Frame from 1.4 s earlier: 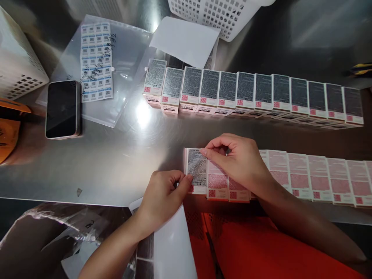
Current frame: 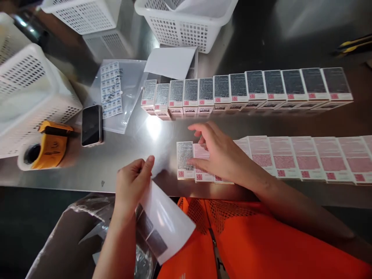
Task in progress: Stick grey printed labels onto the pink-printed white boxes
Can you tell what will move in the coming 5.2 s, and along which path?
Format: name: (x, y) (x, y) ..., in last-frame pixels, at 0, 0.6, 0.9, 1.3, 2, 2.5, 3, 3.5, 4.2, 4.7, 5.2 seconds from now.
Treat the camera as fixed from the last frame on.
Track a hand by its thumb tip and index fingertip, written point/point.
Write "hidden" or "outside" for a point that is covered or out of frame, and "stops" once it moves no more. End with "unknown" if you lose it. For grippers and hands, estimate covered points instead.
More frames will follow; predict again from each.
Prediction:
grey printed label: hidden (187, 213) (169, 212) (163, 204) (165, 223) hidden hidden hidden (175, 216) (176, 222) hidden
grey printed label: hidden (163, 217) (141, 231) (144, 226) (140, 253) hidden hidden hidden (156, 228) (158, 236) hidden
grey printed label: hidden (137, 221) (111, 250) (124, 246) outside hidden hidden hidden (137, 243) (135, 250) hidden
white label backing sheet: (163, 221) (164, 197) (134, 204) (125, 209) (126, 232) (140, 261) (165, 250) (172, 230) (160, 237) (154, 239) (157, 221)
left hand: (153, 157)/(148, 178) (138, 197)/(120, 174) (102, 230)/(58, 218) (115, 233)/(75, 224) (106, 257)/(78, 251) outside/(108, 271) (151, 231)/(153, 223) (159, 206)/(159, 211) (171, 196)/(173, 195) (171, 197)/(178, 199) (152, 189)/(158, 196)
right hand: (191, 162)/(190, 133) (192, 166)/(196, 146) (180, 210)/(177, 155) (172, 200)/(149, 192) (161, 225)/(144, 200) (165, 229)/(162, 233) (167, 223)/(163, 223) (178, 195)/(172, 203) (180, 214)/(180, 217) (179, 218)/(174, 222) unknown

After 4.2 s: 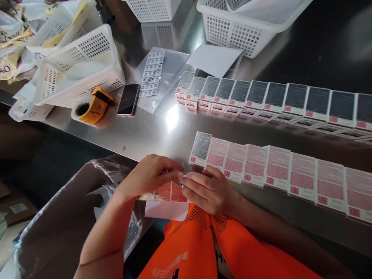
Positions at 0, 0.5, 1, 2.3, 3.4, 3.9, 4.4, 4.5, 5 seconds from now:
grey printed label: (180, 190) (182, 193) hidden (220, 146) (218, 145) (218, 146) (227, 147) stops
white label backing sheet: (165, 198) (160, 197) (164, 187) (188, 186) (188, 185) (187, 186) (188, 194) (187, 195) (200, 195)
left hand: (182, 171)/(182, 173) (181, 173)/(185, 178) (167, 162)/(169, 169) (211, 158)/(203, 172) (209, 158)/(202, 171) (208, 158)/(202, 170) (213, 158)/(200, 167) (214, 159)/(198, 168) (204, 145)/(196, 156)

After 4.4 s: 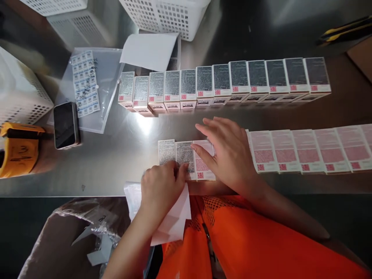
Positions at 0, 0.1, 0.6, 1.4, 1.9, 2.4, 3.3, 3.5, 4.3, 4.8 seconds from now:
grey printed label: hidden hidden hidden (169, 201) (162, 204) (166, 206) (225, 172) (222, 159) (205, 157) (204, 156)
grey printed label: hidden hidden hidden (146, 213) (140, 221) (146, 225) hidden hidden hidden hidden
white label backing sheet: (167, 217) (166, 219) (170, 229) (165, 234) (160, 233) (162, 236) (88, 262) (151, 262) (175, 234) (176, 228)
left hand: (183, 163)/(174, 177) (184, 164)/(173, 178) (159, 165)/(160, 175) (146, 201)/(145, 205) (138, 204)/(134, 207) unknown
right hand: (196, 143)/(197, 128) (201, 147)/(200, 132) (184, 202)/(172, 177) (184, 179)/(178, 185) (175, 179)/(171, 184) (179, 176)/(172, 187) (231, 166)/(248, 158) (223, 155)/(237, 143) (206, 141)/(212, 144) (205, 142)/(210, 144)

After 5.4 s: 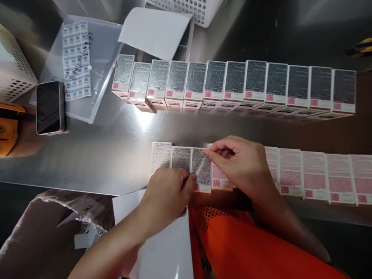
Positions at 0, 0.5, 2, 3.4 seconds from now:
grey printed label: hidden hidden (126, 235) (138, 230)
white label backing sheet: (160, 242) (158, 248) (134, 244) (143, 231)
left hand: (191, 176)/(183, 194) (195, 176)/(183, 194) (112, 220)/(109, 235) (130, 215)/(127, 210)
right hand: (206, 150)/(210, 154) (212, 147)/(215, 139) (141, 221)/(139, 217) (146, 215)/(137, 213)

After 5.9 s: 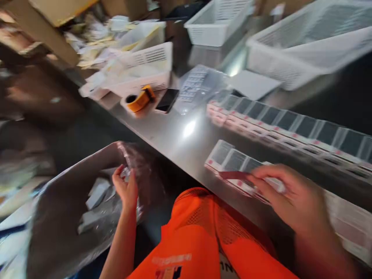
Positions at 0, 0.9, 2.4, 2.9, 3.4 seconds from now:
grey printed label: (234, 176) (283, 199) (271, 187) stops
left hand: (133, 167)/(124, 164) (314, 196)/(291, 191) (261, 185)/(250, 195) stops
right hand: (253, 181)/(254, 179) (336, 198)/(329, 194) (287, 170)/(289, 175) stops

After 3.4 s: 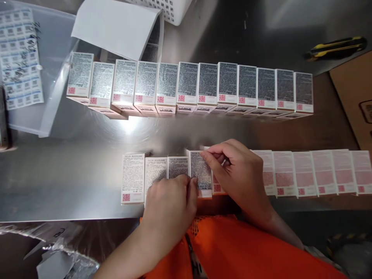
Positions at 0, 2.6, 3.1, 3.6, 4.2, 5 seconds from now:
grey printed label: (201, 170) (100, 158) stops
full sheet of grey labels: outside outside outside (113, 79) (119, 97) (231, 122)
left hand: (190, 179)/(187, 195) (19, 170)/(33, 172) unknown

